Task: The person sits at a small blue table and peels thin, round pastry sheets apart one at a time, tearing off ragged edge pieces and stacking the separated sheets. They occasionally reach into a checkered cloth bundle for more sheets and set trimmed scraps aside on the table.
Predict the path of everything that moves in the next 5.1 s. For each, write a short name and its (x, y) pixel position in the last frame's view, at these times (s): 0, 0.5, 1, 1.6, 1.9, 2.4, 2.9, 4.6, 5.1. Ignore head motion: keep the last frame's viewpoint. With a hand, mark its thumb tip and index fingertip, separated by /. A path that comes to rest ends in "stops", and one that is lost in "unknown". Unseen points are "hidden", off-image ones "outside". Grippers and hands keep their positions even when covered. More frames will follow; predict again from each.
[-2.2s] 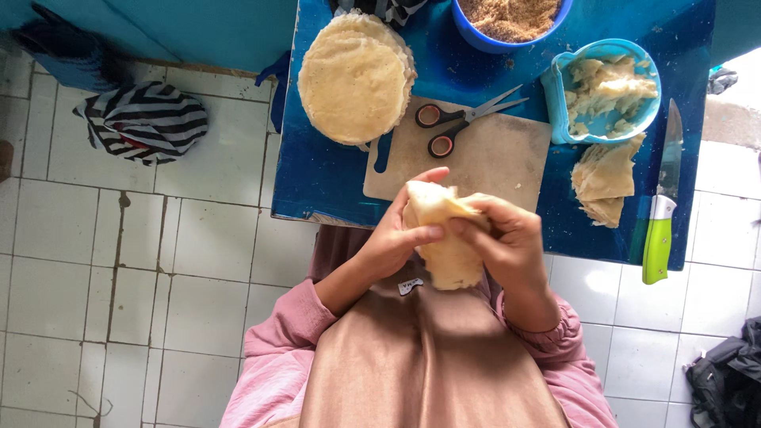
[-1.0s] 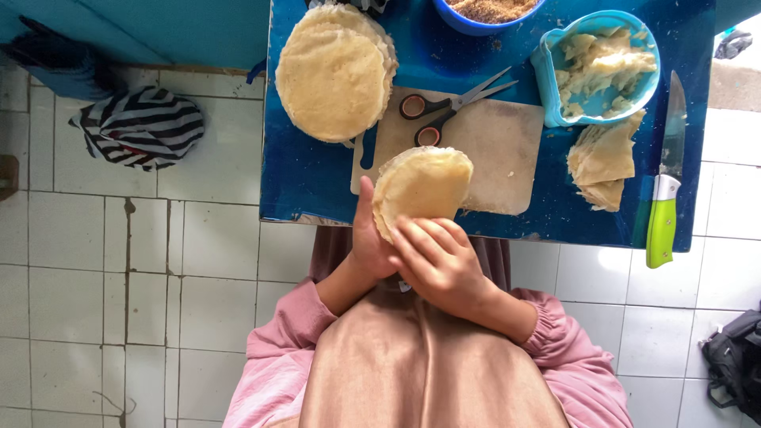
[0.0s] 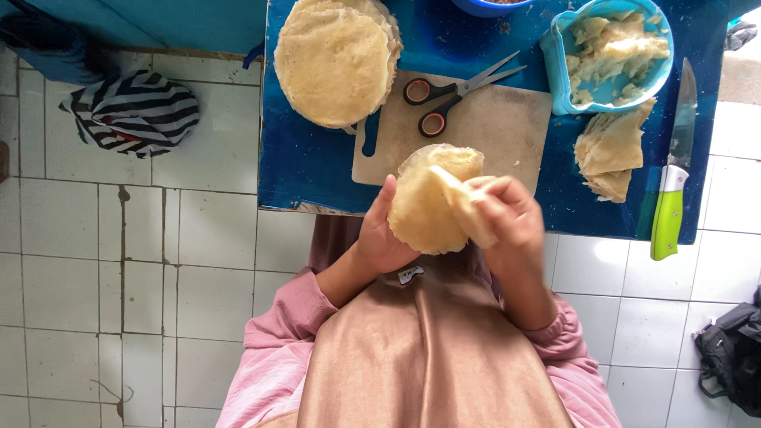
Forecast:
round pastry sheet: (422, 208) (437, 198) (440, 198) (437, 183) (416, 198) (337, 71) (341, 62) stops
round pastry sheet: (464, 202) (548, 189) (523, 165) hidden hidden hidden hidden hidden hidden
left hand: (389, 178)/(443, 177) (395, 179)/(438, 173) (399, 180)/(443, 174) (408, 184)/(444, 183) (395, 195)/(420, 176) (310, 65)/(301, 36) (331, 19)/outside outside outside
right hand: (482, 201)/(476, 196) (593, 169)/(588, 159) (531, 195)/(540, 181) (421, 254)/(414, 217) (448, 197)/(439, 169) (377, 41)/(382, 30) outside unknown

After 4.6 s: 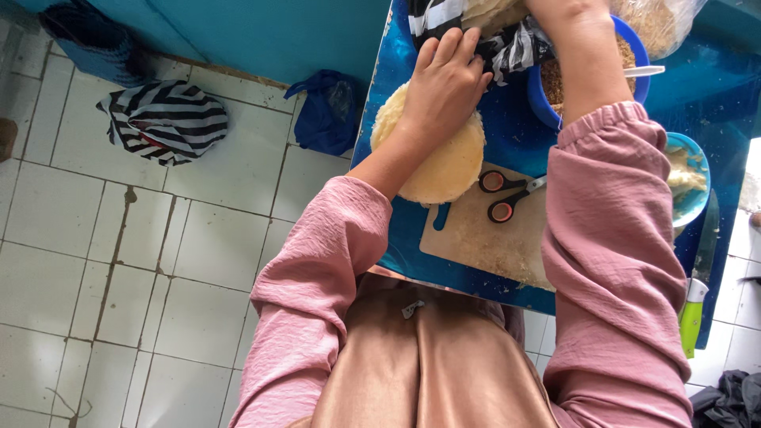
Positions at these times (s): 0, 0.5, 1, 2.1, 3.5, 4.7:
black and white striped bag: (487, 36) (519, 41) (437, 17) (485, 82) stops
stack of pastry sheets: hidden hidden (624, 103) (616, 282) outside (685, 302)
round pastry sheet: hidden hidden hidden hidden (458, 221) (495, 242)
left hand: (489, 76)/(473, 65) (485, 75)/(474, 54) (494, 78)/(479, 38) (509, 240)/(515, 212) (437, 224)/(441, 208) (468, 264)/(486, 233)

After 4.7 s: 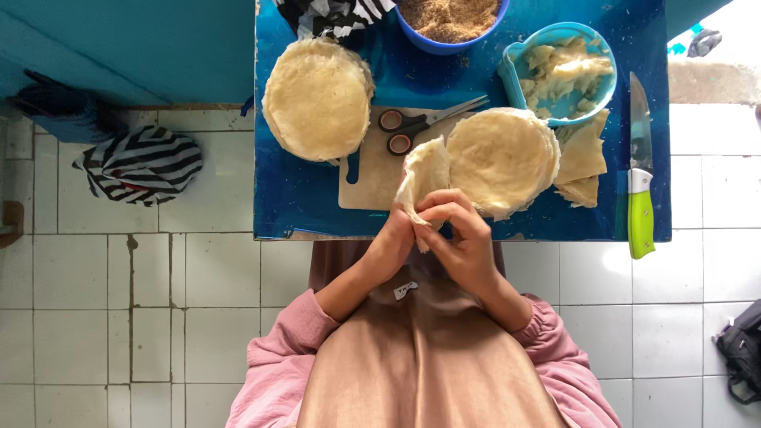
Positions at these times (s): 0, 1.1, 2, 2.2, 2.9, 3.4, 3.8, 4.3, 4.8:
round pastry sheet: (423, 184) (408, 183) (419, 191) (421, 192) (425, 198) (423, 200) (365, 187) (398, 169) (437, 179)
round pastry sheet: hidden hidden hidden hidden hidden hidden (478, 192) (501, 146) (501, 146)
left hand: (403, 213)/(423, 182) (368, 194)/(400, 164) (411, 223)/(407, 206) (412, 221)/(407, 212) (427, 226)/(415, 181) (398, 212)/(405, 207) (313, 183)/(327, 163) (403, 205)/(401, 197) (427, 214)/(428, 196)
right hand: (416, 229)/(421, 217) (408, 264)/(403, 226) (430, 225)/(429, 218) (432, 223)/(430, 208) (428, 216)/(429, 193) (449, 204)/(446, 185) (498, 203)/(528, 172) (464, 201)/(449, 173) (464, 191)/(470, 172)

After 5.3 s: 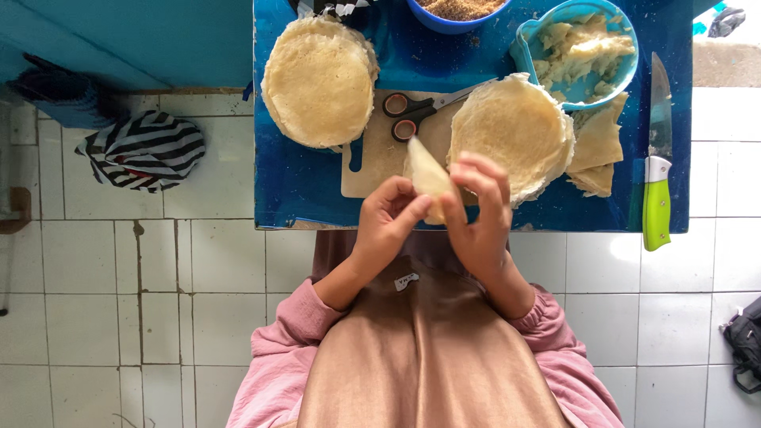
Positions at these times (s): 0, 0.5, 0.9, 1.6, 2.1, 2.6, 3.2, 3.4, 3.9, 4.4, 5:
round pastry sheet: (429, 176) (431, 184) (431, 178) (429, 170) (428, 179) (420, 194) (417, 202) (392, 193) (391, 174) (354, 171) (304, 144)
round pastry sheet: hidden hidden hidden hidden hidden hidden hidden (460, 194) (605, 163) (398, 161) (398, 161)
left hand: (427, 200)/(422, 196) (426, 198)/(422, 187) (429, 202)/(428, 194) (424, 202)/(424, 191) (419, 202)/(420, 196) (429, 205)/(417, 174) (398, 188)/(403, 188) (364, 177)/(371, 175) (389, 146)/(394, 137) (322, 142)/(385, 123) (321, 132)/(324, 119)
right hand: (442, 195)/(457, 176) (452, 202)/(446, 195) (449, 204)/(446, 201) (444, 202)/(440, 198) (456, 188)/(455, 176) (444, 201)/(443, 192) (454, 185)/(444, 168) (491, 180)/(476, 162) (657, 166)/(647, 145) (391, 207)/(388, 186) (372, 135)/(380, 117)

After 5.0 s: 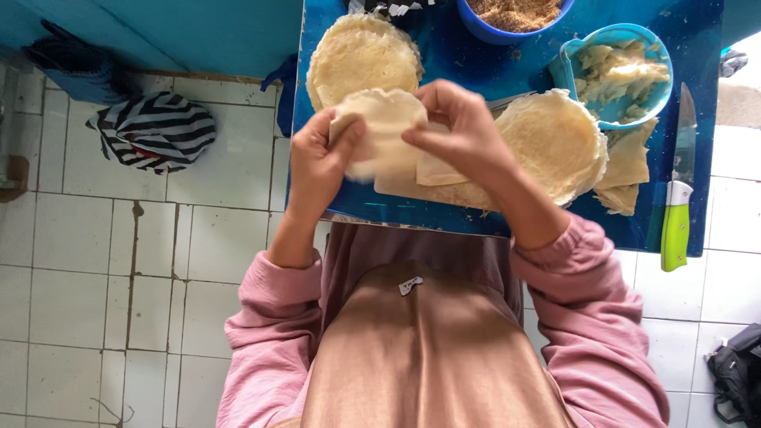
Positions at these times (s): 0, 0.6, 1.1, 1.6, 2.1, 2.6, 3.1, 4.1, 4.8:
round pastry sheet: (378, 131) (364, 85) (361, 72) (361, 72) (361, 72) hidden hidden hidden hidden
round pastry sheet: (440, 169) (440, 169) (451, 135) (433, 150) (380, 117) (367, 85) (364, 83) stops
round pastry sheet: hidden hidden hidden hidden hidden hidden hidden (492, 157) (558, 139)
left hand: (359, 126)/(362, 114) (337, 65)/(329, 60) (340, 90)/(320, 54) (428, 147)/(430, 131) (357, 110)/(360, 99) (337, 58)/(328, 63) (327, 56)/(310, 44) (479, 165)/(472, 114) (464, 167)/(472, 153)
right hand: (408, 134)/(417, 118) (394, 43)/(398, 39) (435, 185)/(439, 167) (448, 116)/(448, 116) (416, 106)/(420, 103) (391, 57)/(398, 57) (405, 59)/(414, 55) (511, 145)/(508, 145) (604, 142)/(601, 143)

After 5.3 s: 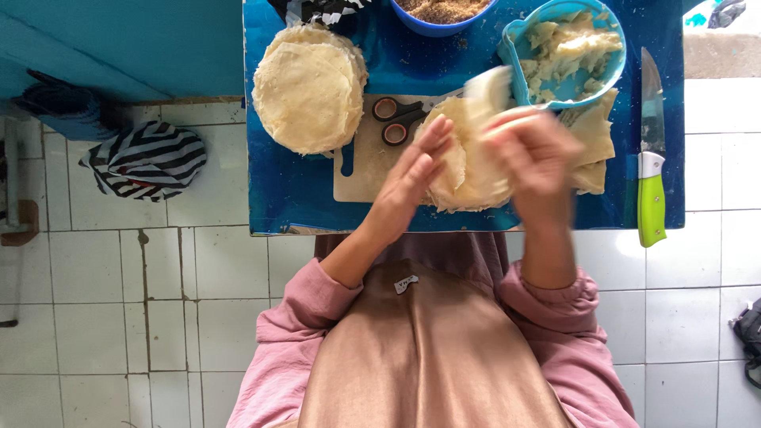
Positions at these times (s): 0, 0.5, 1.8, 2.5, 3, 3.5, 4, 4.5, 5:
round pastry sheet: (487, 125) (458, 142) (442, 154) (433, 157) (436, 155) (440, 168) (434, 159) (428, 169) (374, 153)
left hand: (424, 157)/(439, 125) (391, 144)/(438, 134) (425, 175)/(411, 143) (426, 177)/(429, 168) (413, 165)/(415, 157) (403, 183)/(418, 165) (439, 191)/(425, 143) (401, 169)/(414, 159) (325, 139)/(350, 122)
right hand: (498, 135)/(496, 139) (434, 191)/(439, 178) (470, 172)/(467, 169) (447, 176)/(453, 162) (464, 166)/(463, 160) (471, 154)/(462, 142) (424, 183)/(432, 167) (454, 169)/(450, 149) (559, 150)/(546, 132)

